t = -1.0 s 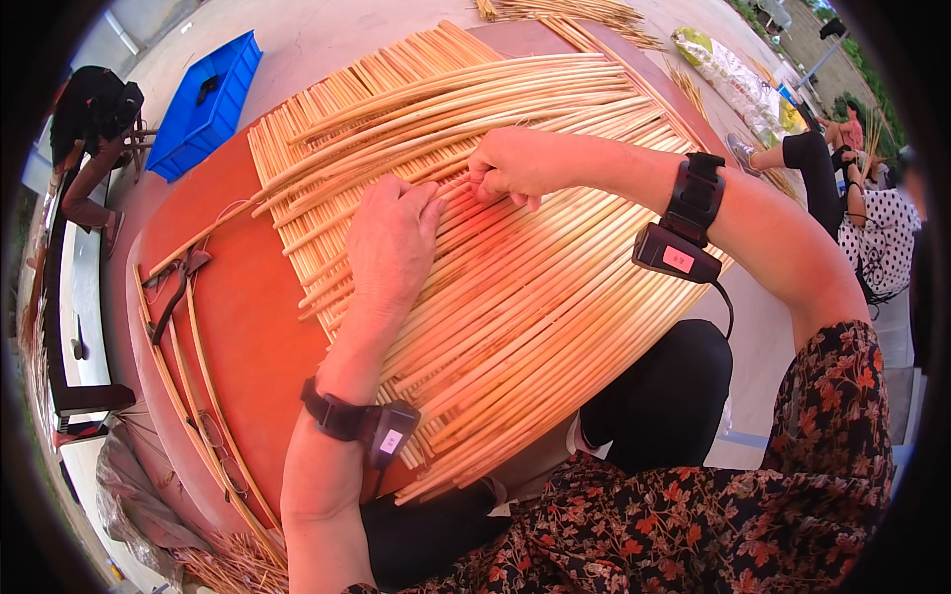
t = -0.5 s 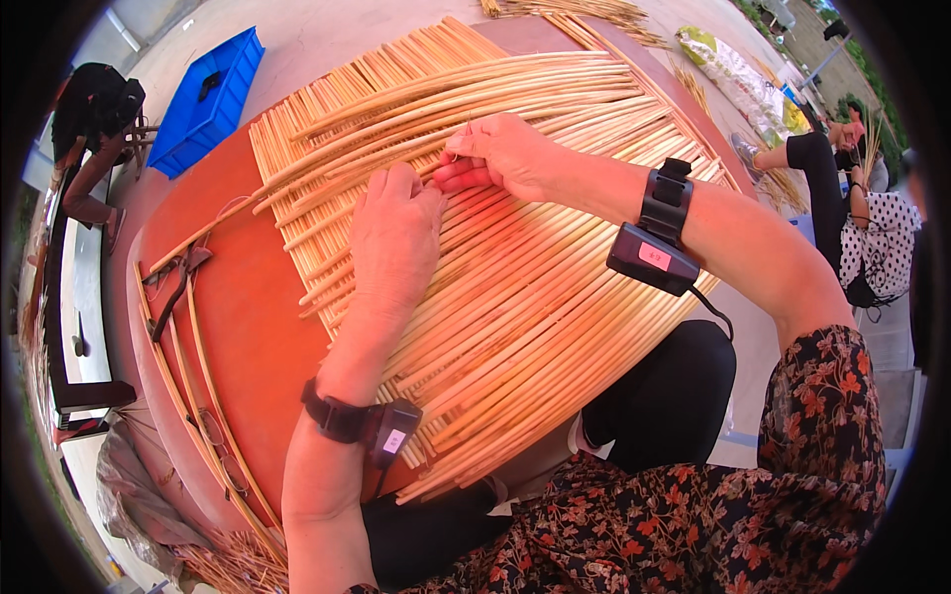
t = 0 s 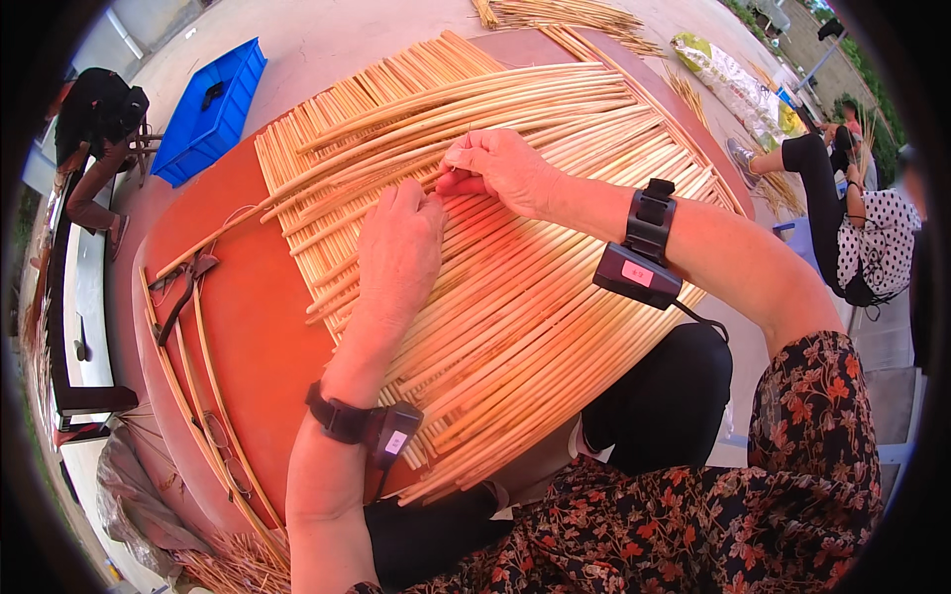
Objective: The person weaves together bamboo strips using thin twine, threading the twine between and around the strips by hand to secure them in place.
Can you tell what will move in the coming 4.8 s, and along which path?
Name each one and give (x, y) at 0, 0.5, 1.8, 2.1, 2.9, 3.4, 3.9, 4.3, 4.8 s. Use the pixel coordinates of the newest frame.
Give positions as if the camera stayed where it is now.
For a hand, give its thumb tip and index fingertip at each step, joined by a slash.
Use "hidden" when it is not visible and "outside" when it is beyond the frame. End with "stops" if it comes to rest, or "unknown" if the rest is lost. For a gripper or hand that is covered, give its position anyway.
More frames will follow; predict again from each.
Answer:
thin white twine: (441, 175) (534, 250) (533, 186) (533, 186) (540, 177) (471, 301) (472, 320) stops
long bamboo strip: hidden (461, 156) (469, 166) (467, 171) (455, 180) stops
left hand: (438, 214)/(433, 220) (437, 216)/(432, 205) (407, 212)/(401, 204) (398, 211)/(396, 202) (432, 208)/(417, 205) stops
right hand: (443, 151)/(440, 163) (534, 327)/(530, 316) (552, 140)/(546, 115) (555, 139)/(554, 128) (560, 139)/(562, 132) (478, 365)/(487, 358) (473, 215)/(474, 217) (477, 217)/(476, 225) (477, 217)/(476, 225)

